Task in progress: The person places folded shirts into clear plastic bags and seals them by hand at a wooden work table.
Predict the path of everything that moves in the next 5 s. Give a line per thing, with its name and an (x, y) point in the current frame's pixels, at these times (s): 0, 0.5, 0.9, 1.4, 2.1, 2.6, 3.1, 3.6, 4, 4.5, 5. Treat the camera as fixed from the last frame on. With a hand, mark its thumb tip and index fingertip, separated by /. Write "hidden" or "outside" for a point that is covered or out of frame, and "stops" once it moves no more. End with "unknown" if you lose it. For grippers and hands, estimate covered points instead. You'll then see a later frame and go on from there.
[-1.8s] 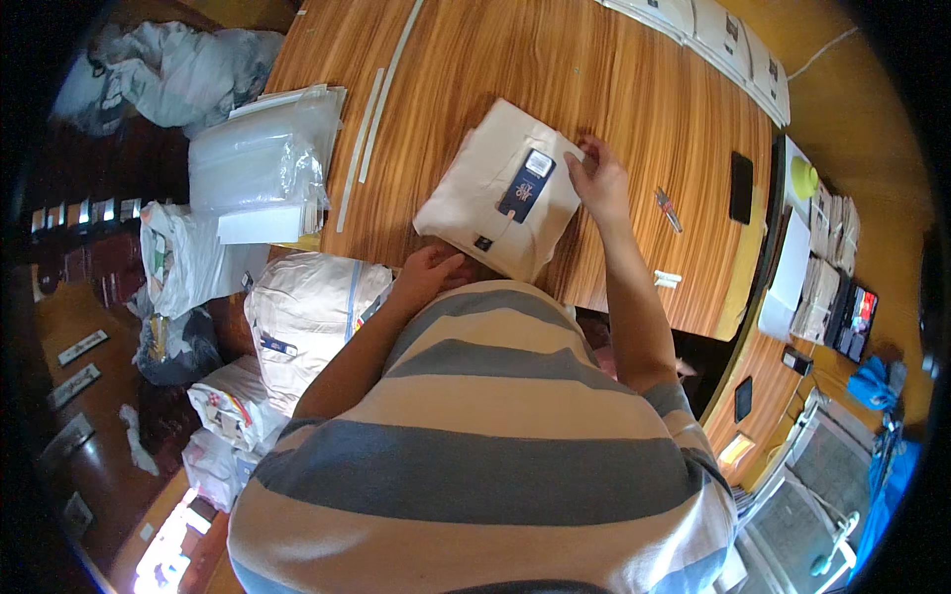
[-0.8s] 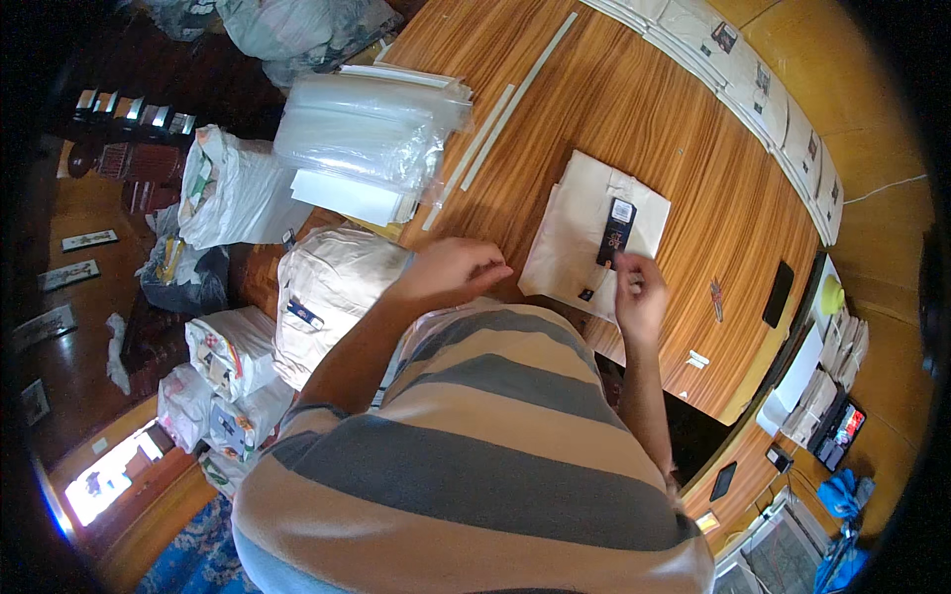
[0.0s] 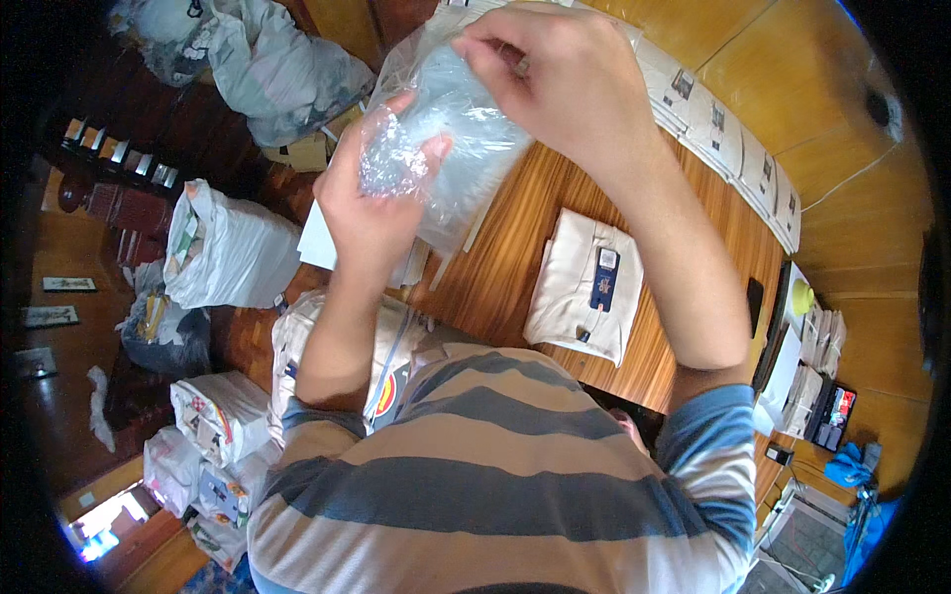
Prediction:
bundle of clear plastic bags: (443, 141) (512, 205) (514, 193) (509, 175) (404, 213) stops
clear plastic bag: hidden hidden hidden hidden (693, 217) (643, 256) (611, 213) (613, 185) (605, 191) (612, 162) (609, 182)
left hand: (443, 151)/(412, 109) (523, 257)/(479, 183) (526, 253)/(478, 176) (485, 201)/(457, 159) (405, 279)/(438, 259) (598, 248)/(610, 257) (574, 193)/(562, 175) (579, 171)/(572, 165) (576, 179)/(572, 172) (560, 195)/(552, 188) (547, 206)/(540, 202)
right hand: (475, 62)/(476, 57) (564, 147)/(556, 143) (577, 135)/(571, 128) unknown

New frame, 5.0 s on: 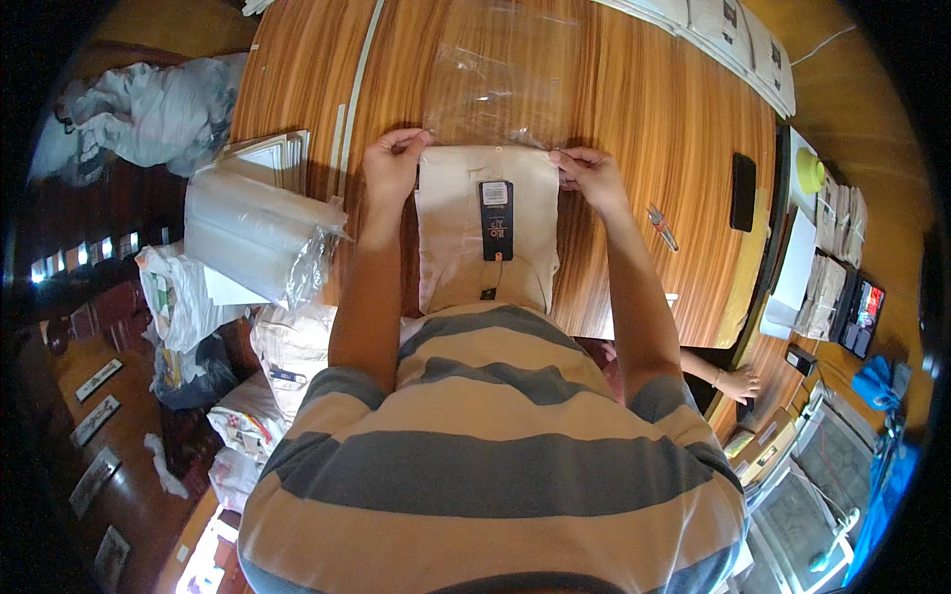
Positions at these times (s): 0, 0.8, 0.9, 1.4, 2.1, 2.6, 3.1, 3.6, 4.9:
clear plastic bag: (498, 77) (490, 104) (491, 104) (492, 106) (501, 128) (490, 179) (492, 187) (490, 223) (477, 222)
left hand: (427, 135)/(421, 132) (427, 191)/(419, 176) (428, 200)/(418, 183) (435, 198)/(430, 187) (437, 211)/(435, 179) (425, 283)/(425, 272) (431, 284)/(425, 255) (418, 320)/(420, 315) (469, 314)/(493, 289)
right hand: (552, 153)/(551, 156) (548, 185)/(550, 179) (549, 194)/(553, 184) (546, 206)/(555, 195) (553, 220)/(560, 207) (547, 284)/(550, 275) (536, 288)/(552, 259) (548, 329)/(550, 325) (513, 275)/(516, 280)

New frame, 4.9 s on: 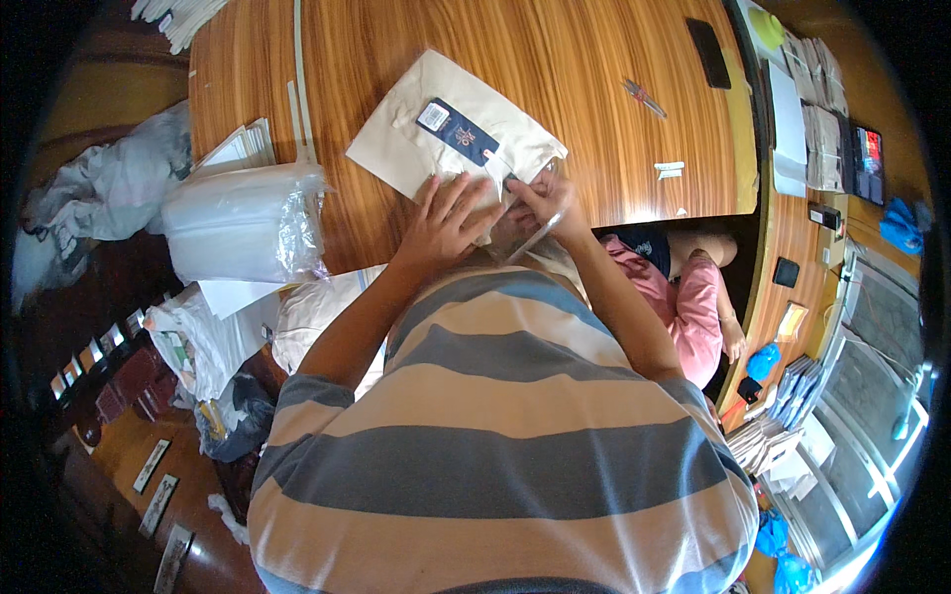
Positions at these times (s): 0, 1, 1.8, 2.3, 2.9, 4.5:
folded cream shirt with navy tag: (453, 141) (466, 130) (476, 82) (480, 76) (490, 77) (495, 80)
clear plastic bag: (458, 146) (479, 133) (482, 97) (484, 91) (493, 94) (500, 94)
left hand: (479, 241)/(495, 205) (546, 144)/(531, 95) (541, 141)/(563, 116) (555, 159)/(575, 131) (555, 164)/(585, 143) (557, 164)/(585, 142)
right hand: (512, 187)/(517, 194) (581, 177)/(577, 174) (589, 156)/(579, 144) (597, 163)/(586, 148) (610, 190)/(605, 178) (568, 203)/(563, 190)

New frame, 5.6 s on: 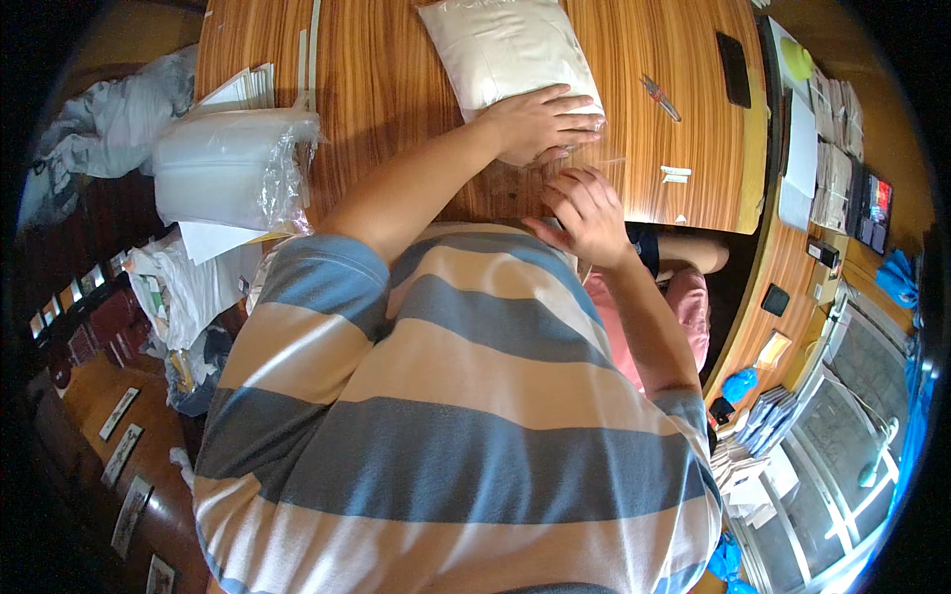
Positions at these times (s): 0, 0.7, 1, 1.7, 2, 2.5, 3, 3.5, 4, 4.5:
folded cream shirt with navy tag: (510, 56) (518, 64) (518, 74) (511, 76) (509, 76) (505, 76) (507, 62) (525, 96) stops
clear plastic bag: (516, 71) (521, 79) (519, 91) (511, 79) (509, 76) (505, 76) (507, 62) (525, 96) stops
left hand: (567, 150)/(596, 134) (556, 166)/(593, 152) (472, 211)/(500, 164) (461, 96)/(471, 101) (458, 93)/(453, 99) (450, 86)/(432, 90) (508, 107)/(505, 65) (499, 90)/(515, 34) (537, 109)/(538, 61) (537, 103)/(536, 58)
right hand: (540, 214)/(544, 192) (544, 242)/(532, 216) (582, 212)/(572, 177) (587, 100)/(578, 112) (590, 95)/(580, 112) (575, 85)/(570, 106) (511, 97)/(519, 64) (547, 115)/(555, 77) (515, 92)/(549, 54) (516, 88)/(547, 52)

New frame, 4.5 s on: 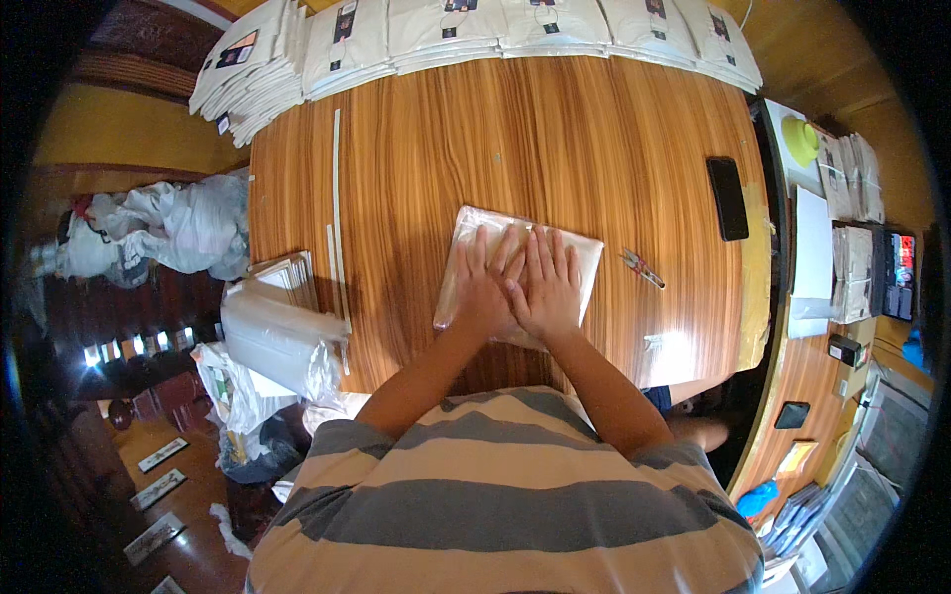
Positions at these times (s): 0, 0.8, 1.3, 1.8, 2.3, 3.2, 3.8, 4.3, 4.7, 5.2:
folded cream shirt with navy tag: (519, 279) (520, 273) (529, 260) (583, 6) (562, 9) stops
clear plastic bag: (519, 279) (520, 273) (529, 260) (583, 6) (562, 9) stops
folded cream shirt with navy tag: (242, 48) (242, 48) (242, 48) (242, 48) (242, 48) (242, 48) (238, 53) (293, 81) (468, 256) (477, 307)
left hand: (530, 288)/(527, 243) (479, 328)/(475, 308) (461, 310)/(447, 296) (464, 304)/(438, 270) (470, 313)/(444, 280) (242, 202)/(251, 187) (307, 48)/(331, 33) (272, 101)/(277, 68) (404, 241)/(435, 216) (440, 317)/(429, 287)
right hand: (507, 281)/(536, 236) (569, 295)/(575, 255) (563, 276)/(570, 264) outside outside (310, 13)/(314, 19) (276, 23)/(290, 17) (350, 53)/(375, 36) (531, 261)/(539, 240) (517, 320)/(508, 294)

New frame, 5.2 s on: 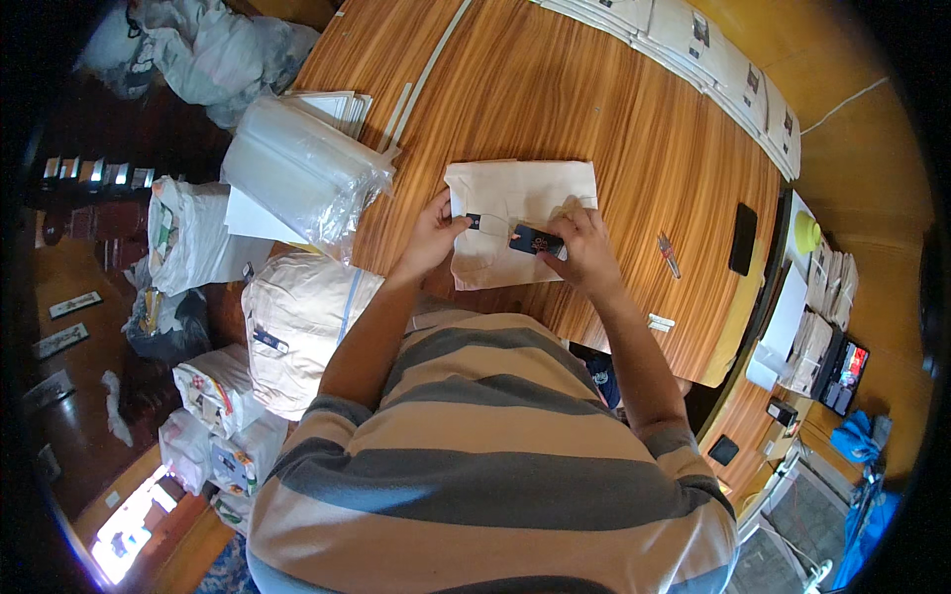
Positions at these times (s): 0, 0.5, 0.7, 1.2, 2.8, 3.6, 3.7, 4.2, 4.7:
bundle of clear plastic bags: (305, 171) (305, 171) (305, 171) (305, 171) (398, 157) (406, 150) (412, 142) (259, 101) (295, 184)
clear plastic bag: hidden hidden hidden hidden hidden hidden (411, 29) (580, 27) (606, 129)
left hand: (470, 222)/(470, 190) (462, 220)/(465, 186) (460, 245)/(458, 219) (443, 232)/(437, 229) (391, 219)/(324, 132) (406, 216)/(350, 133) (398, 208)/(344, 135) (195, 160)/(142, 143) (307, 234)/(316, 199)
right hand: (548, 253)/(553, 224) (583, 226)/(601, 212) (579, 195)/(593, 183) (558, 248)/(564, 257) (393, 92)/(405, 82) (399, 118)/(416, 106) outside unknown

